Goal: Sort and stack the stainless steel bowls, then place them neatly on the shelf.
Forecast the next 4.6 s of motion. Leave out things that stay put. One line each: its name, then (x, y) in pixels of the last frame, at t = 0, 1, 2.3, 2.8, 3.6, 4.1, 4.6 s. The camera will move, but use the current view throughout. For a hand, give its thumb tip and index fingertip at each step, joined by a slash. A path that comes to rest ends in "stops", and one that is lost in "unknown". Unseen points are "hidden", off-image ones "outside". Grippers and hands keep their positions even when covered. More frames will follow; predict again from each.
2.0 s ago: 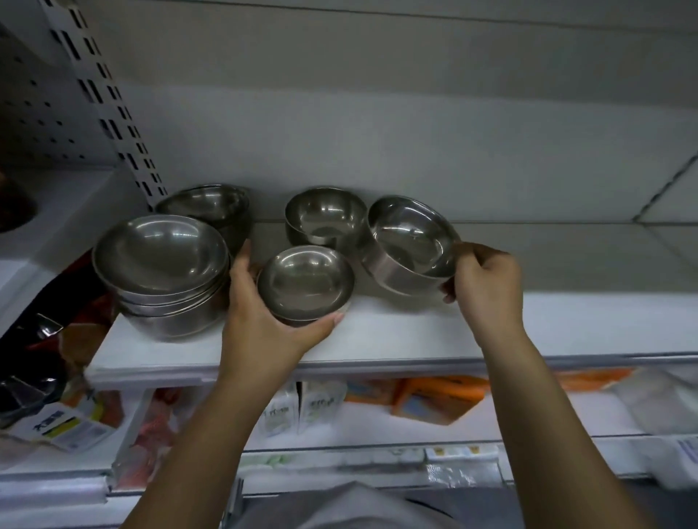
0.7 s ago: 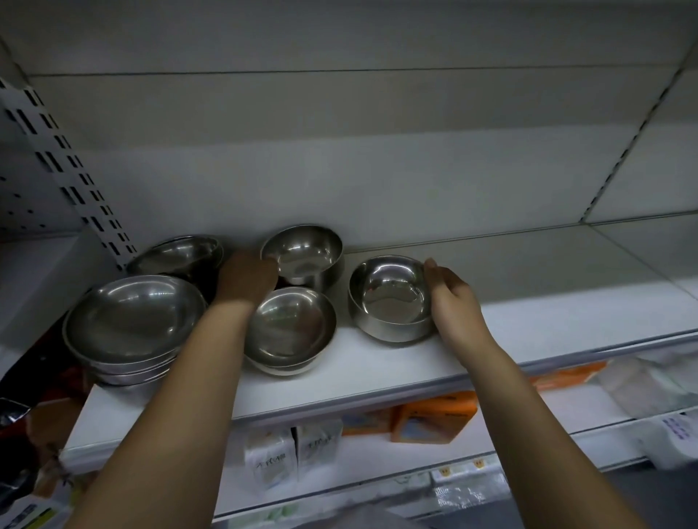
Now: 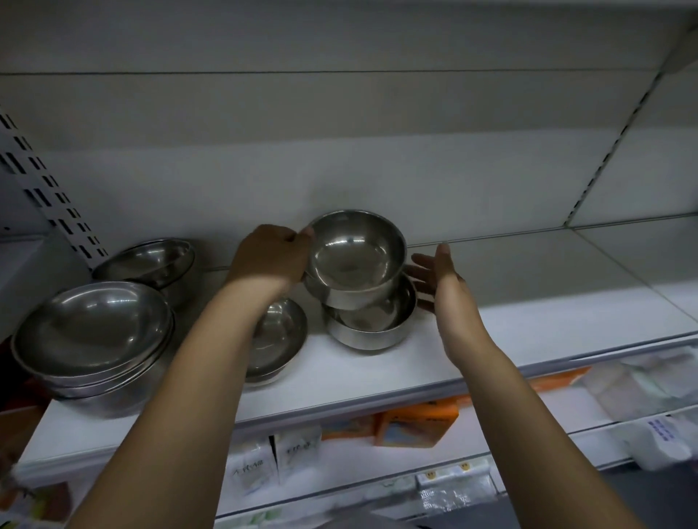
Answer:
deep steel bowl: (354, 257) (372, 284) stops
shallow steel dish: (93, 330) (93, 330) (93, 330) (108, 324) (225, 255) (230, 260) (231, 262)
shallow steel dish: (104, 385) (104, 385) (104, 385) (104, 385) (84, 349) (70, 342) (70, 332)
left hand: (305, 221)/(298, 264) (318, 256)/(313, 290) outside (8, 372)/(21, 352) (34, 353)/(49, 369) (25, 361)/(43, 370) (27, 350)/(48, 360)
right hand: (442, 246)/(408, 257) (412, 244)/(397, 244) (140, 289)/(162, 297) (164, 298)/(182, 307) (267, 252)/(277, 257) (272, 260)/(279, 276) (270, 256)/(275, 280)

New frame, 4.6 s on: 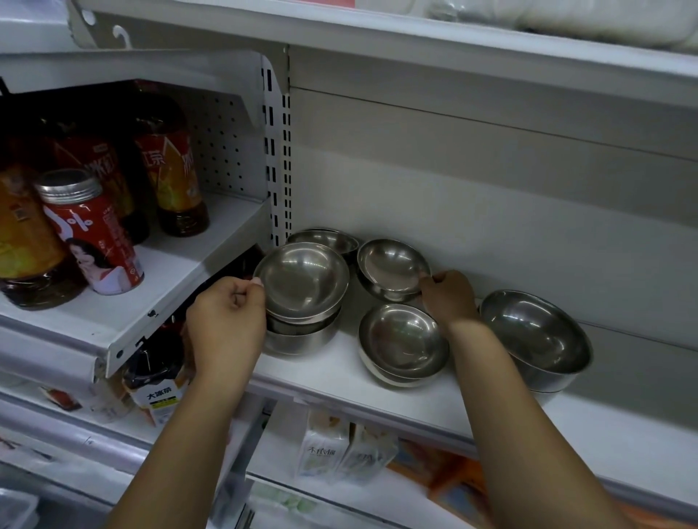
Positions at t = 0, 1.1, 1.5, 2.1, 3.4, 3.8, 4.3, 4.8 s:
deep steel bowl: (300, 338) (300, 338) (300, 338) (300, 338) (325, 286) (436, 269) (671, 293) outside
shallow steel dish: (393, 268) (402, 275) stops
shallow steel dish: (302, 281) (447, 279) (500, 302) (495, 309) stops
left hand: (254, 282)/(264, 294) (397, 269)/(396, 289) (456, 278)/(456, 299) (461, 295)/(451, 293) (280, 269)/(286, 287) (374, 253)/(389, 263) (671, 324)/(624, 283) outside/(696, 339)
right hand: (425, 275)/(421, 297) (528, 271)/(505, 285) (538, 292)/(526, 306) (508, 309)/(513, 306) (385, 270)/(377, 268) (482, 256)/(462, 264) outside outside

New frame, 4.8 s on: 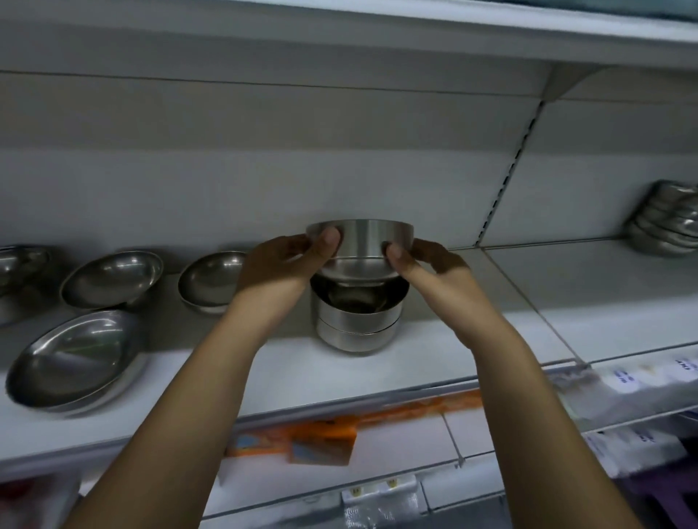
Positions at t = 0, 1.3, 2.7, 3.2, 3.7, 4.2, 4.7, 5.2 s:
deep steel bowl: (20, 303) (20, 303) (36, 311) (38, 315) outside outside outside outside
shallow steel dish: (17, 268) (17, 268) (2, 274) outside outside outside outside hidden
left hand: (333, 229)/(333, 256) (301, 319)/(288, 294) (22, 324)/outside (10, 323)/outside outside outside outside outside
right hand: (392, 247)/(393, 241) (379, 330)/(412, 315) outside/(9, 272) (1, 294)/(7, 280) outside outside outside/(4, 316) outside

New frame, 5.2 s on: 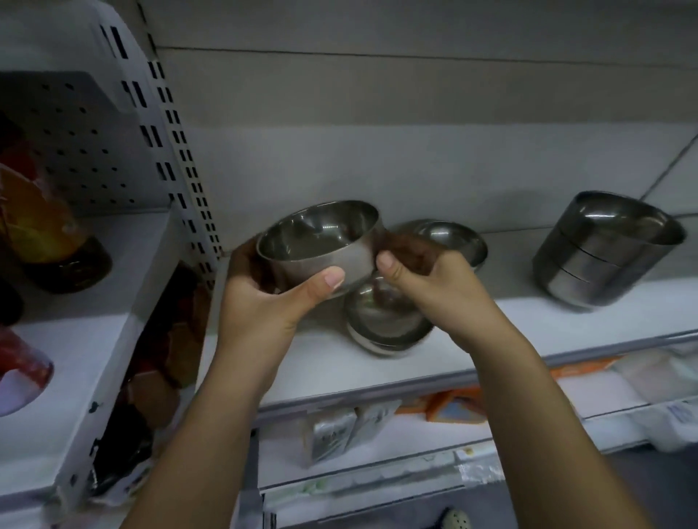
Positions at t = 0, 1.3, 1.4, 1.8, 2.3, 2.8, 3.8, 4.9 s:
deep steel bowl: (576, 286) (576, 286) (576, 286) (580, 296) (577, 300) (620, 313) outside outside
deep steel bowl: (592, 263) (592, 263) (592, 263) (594, 277) (590, 281) (634, 291) outside outside
deep steel bowl: (622, 227) (622, 227) (622, 227) (612, 256) (605, 259) (654, 266) outside outside
deep steel bowl: (320, 247) outside outside outside (685, 195) outside outside outside
left hand: (338, 274)/(297, 234) (693, 228)/(602, 170) (693, 232)/(605, 176) (647, 189)/(591, 188) (613, 213)/(585, 208) (636, 217)/(624, 217) outside outside
right hand: (379, 263)/(375, 242) (679, 229)/(686, 186) (696, 234)/(690, 190) outside/(655, 199) outside/(613, 208) outside/(691, 210) outside outside

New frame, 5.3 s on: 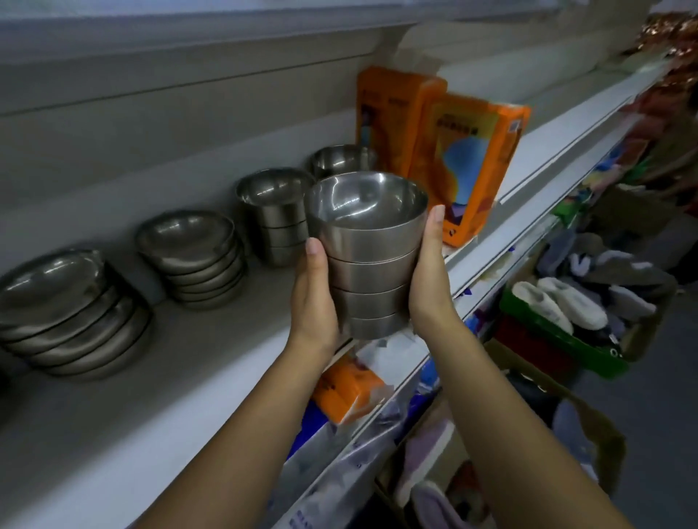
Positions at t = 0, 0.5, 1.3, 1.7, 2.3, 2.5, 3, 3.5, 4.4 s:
deep steel bowl: (374, 326) (419, 259) (416, 245) (415, 245) (398, 249) (398, 249) hidden hidden hidden
deep steel bowl: (372, 303) (418, 244) (417, 228) (414, 227) (398, 229) (398, 229) hidden hidden hidden
deep steel bowl: (371, 275) (417, 223) (417, 208) (413, 208) (399, 208) (399, 208) hidden hidden hidden
deep steel bowl: (368, 215) (417, 175) (420, 165) (416, 165) (400, 172) (400, 172) hidden hidden hidden
left hand: (320, 239)/(332, 224) (369, 205)/(367, 202) (399, 207)/(366, 195) (403, 212)/(368, 206) (273, 379)/(247, 347) (109, 522)/(71, 482) unknown
right hand: (432, 205)/(391, 207) (455, 174)/(460, 152) (446, 210)/(429, 211) (441, 224)/(429, 229) (324, 328)/(340, 294) (192, 446)/(214, 381) unknown

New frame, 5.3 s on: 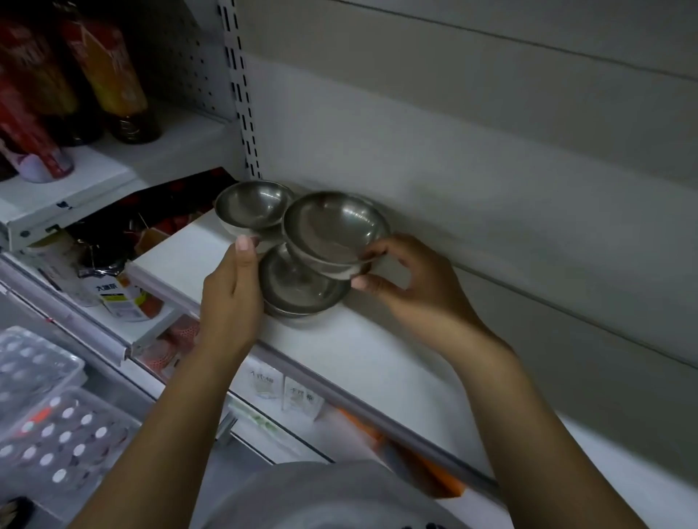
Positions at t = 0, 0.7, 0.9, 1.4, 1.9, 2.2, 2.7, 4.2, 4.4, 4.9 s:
shallow steel dish: (346, 222) (346, 222) (346, 222) (339, 217) (348, 214) (347, 194) (283, 247) (240, 262) stops
shallow steel dish: (335, 232) (299, 266) (297, 264) (288, 294) stops
shallow steel dish: (253, 207) (253, 207) (253, 207) (253, 207) (253, 207) (253, 207) (253, 207) (291, 215) (302, 240) (307, 240)
left hand: (242, 235)/(279, 240) (271, 253)/(286, 257) (271, 248)/(285, 249) (257, 237)/(280, 259) (253, 237)/(274, 268) (245, 232)/(281, 253) (227, 229)/(265, 260) (242, 200)/(254, 209) (257, 212)/(270, 222) (254, 216)/(286, 219)
right hand: (353, 279)/(360, 259) (320, 313)/(325, 267) (315, 315)/(325, 270) (358, 231)/(362, 218) (360, 244)/(363, 241) (372, 230)/(378, 222) (320, 284)/(337, 266) (360, 220)/(337, 220) (352, 216)/(340, 215) (363, 222)/(337, 218)

